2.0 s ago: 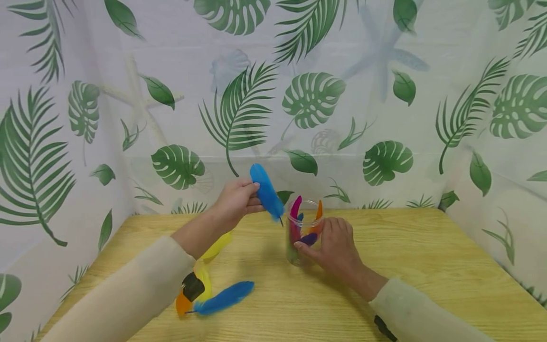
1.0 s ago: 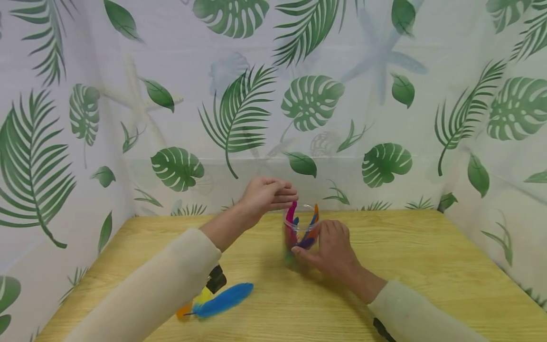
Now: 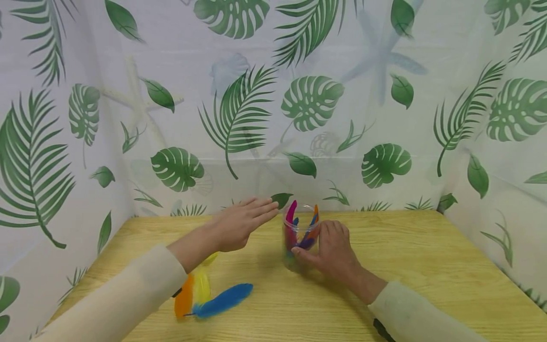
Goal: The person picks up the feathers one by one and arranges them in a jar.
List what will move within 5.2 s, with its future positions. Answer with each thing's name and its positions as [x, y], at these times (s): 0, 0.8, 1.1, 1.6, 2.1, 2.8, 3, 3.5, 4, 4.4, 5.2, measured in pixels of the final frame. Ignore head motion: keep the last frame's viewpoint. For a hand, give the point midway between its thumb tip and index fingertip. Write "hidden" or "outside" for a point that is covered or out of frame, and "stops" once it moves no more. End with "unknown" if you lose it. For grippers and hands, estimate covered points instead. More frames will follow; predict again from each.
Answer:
yellow feather: [210, 256] [210, 256] [210, 256] [210, 256] [210, 256] [219, 249] [222, 247] [227, 227] [239, 224] [243, 225] [259, 218]
left hand: [275, 215] [244, 224] [234, 227] [228, 240] [234, 241] [238, 244] [239, 242] [236, 231] [250, 219] [253, 218] [266, 210]

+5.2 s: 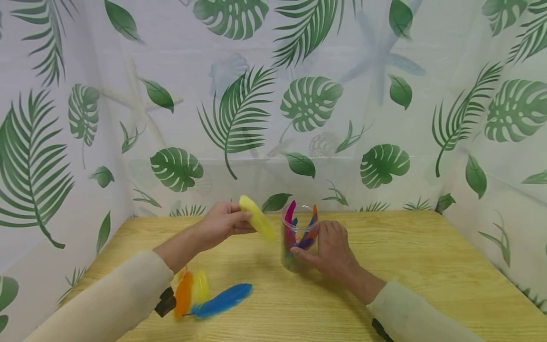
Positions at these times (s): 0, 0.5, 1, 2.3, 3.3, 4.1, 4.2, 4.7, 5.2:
yellow feather: [258, 219] [273, 194] hidden [300, 233] stops
blue feather: [223, 300] [223, 300] [223, 300] [223, 300] [224, 298] [242, 266] [243, 257] [233, 265] [241, 239]
left hand: [265, 210] [278, 189] [290, 192] [275, 243] [258, 266] [259, 266] [260, 256] [257, 226] [263, 202]

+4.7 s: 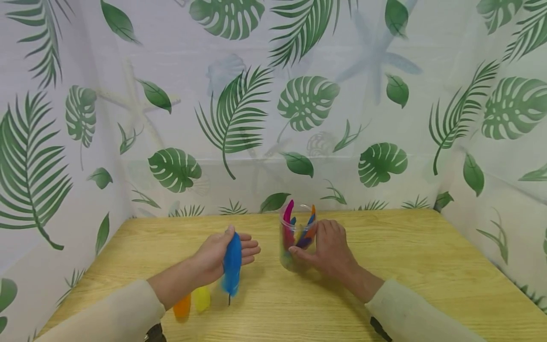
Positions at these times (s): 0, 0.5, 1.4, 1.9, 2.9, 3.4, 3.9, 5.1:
blue feather: [232, 265] [239, 238] [278, 191] [303, 222] stops
left hand: [255, 226] [260, 201] [290, 155] [304, 161] [281, 193] [263, 221] [247, 238] [233, 266]

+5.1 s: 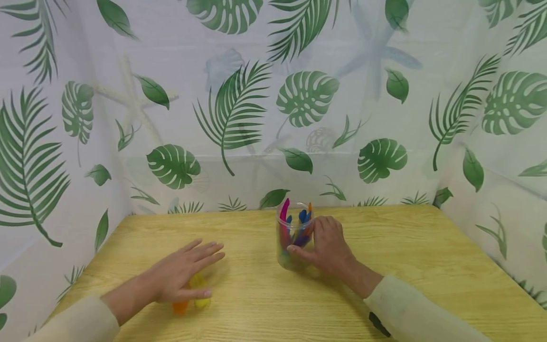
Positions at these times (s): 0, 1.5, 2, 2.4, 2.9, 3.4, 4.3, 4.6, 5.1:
yellow feather: [200, 287] [200, 287] [200, 287] [201, 284] [199, 273] [204, 254] [215, 221] [222, 217] [237, 207]
left hand: [232, 263] [225, 261] [225, 274] [229, 267] [227, 260] [230, 243] [241, 204] [245, 198] [259, 187]

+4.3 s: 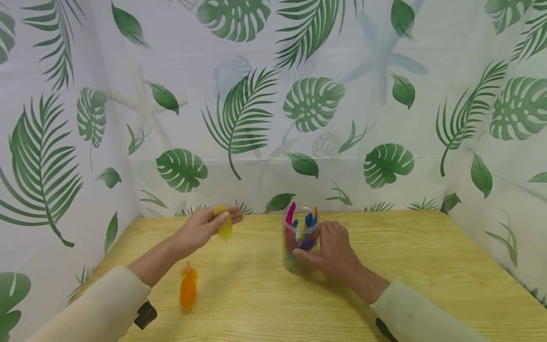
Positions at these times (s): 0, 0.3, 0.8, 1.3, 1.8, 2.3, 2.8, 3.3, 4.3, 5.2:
yellow feather: [223, 222] [230, 219] [244, 209] [266, 196] [284, 189] [300, 219] stops
left hand: [247, 207] [252, 201] [265, 191] [284, 178] [301, 173] [295, 182] [278, 191] [260, 213] [204, 259] [216, 276]

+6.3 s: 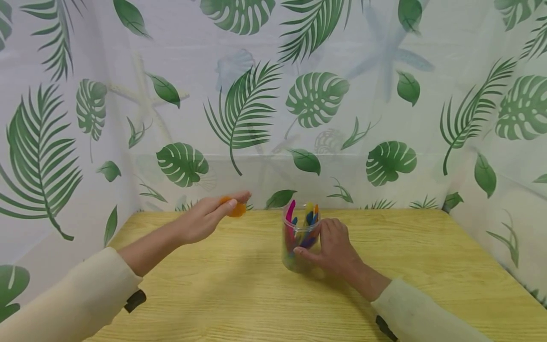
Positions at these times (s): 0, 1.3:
orange feather: [233, 206] [293, 220]
left hand: [256, 196] [286, 179]

